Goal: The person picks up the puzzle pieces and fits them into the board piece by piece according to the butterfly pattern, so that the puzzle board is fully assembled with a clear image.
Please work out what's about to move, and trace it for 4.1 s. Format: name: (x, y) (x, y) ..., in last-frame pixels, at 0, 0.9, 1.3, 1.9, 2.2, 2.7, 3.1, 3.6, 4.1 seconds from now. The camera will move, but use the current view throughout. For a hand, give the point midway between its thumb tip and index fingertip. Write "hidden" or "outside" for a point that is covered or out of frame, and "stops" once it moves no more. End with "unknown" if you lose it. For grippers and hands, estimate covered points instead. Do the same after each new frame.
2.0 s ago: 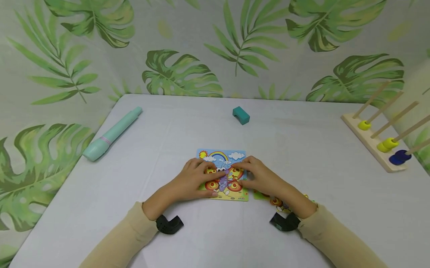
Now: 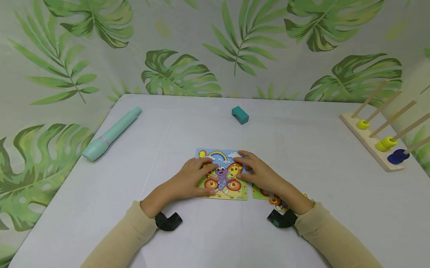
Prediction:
green corner puzzle piece: (259, 193) (259, 193) (259, 193) (259, 193) (260, 189) (261, 189) (242, 185) (213, 182) (207, 182)
left hand: (220, 178) (205, 175) stops
right hand: (237, 167) (242, 161) (255, 175) (260, 185) (260, 187) (263, 189) (245, 184) (216, 179) (209, 180)

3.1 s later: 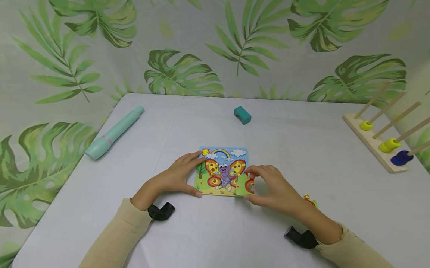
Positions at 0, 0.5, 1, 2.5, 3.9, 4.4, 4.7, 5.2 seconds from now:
green corner puzzle piece: (245, 185) (216, 182) (209, 181) (208, 183) (205, 185) stops
right hand: (247, 184) (218, 179) (211, 180) (210, 180) (277, 198) stops

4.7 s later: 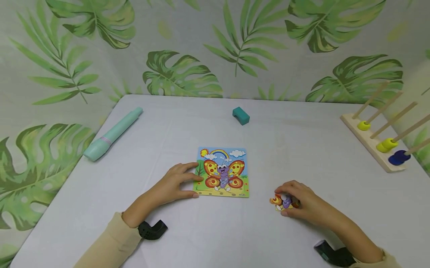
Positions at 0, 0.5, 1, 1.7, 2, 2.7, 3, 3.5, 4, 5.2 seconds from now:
purple butterfly body puzzle piece: (284, 202) (282, 201) (255, 189) (224, 183) stops
right hand: (279, 202) (278, 200) (251, 190) (220, 183) (218, 183) (225, 176) (225, 175) (231, 173) (292, 188) (306, 205)

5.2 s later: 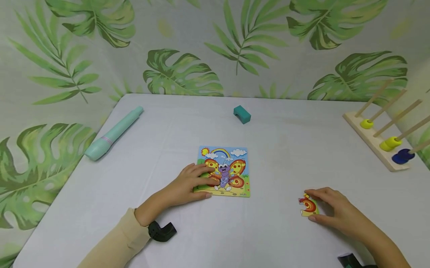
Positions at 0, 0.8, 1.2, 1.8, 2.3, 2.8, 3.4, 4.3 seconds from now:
butterfly puzzle board: (222, 170) (222, 170) (222, 170) (222, 170) (222, 170) (222, 170) (223, 170) (238, 177)
red wing corner puzzle piece: (309, 206) (291, 195) (247, 187) (237, 184) (237, 184) (237, 184) (248, 188) (248, 188)
right hand: (308, 205) (292, 195) (251, 185) (240, 181) (239, 181) (238, 181) (241, 177) (253, 179)

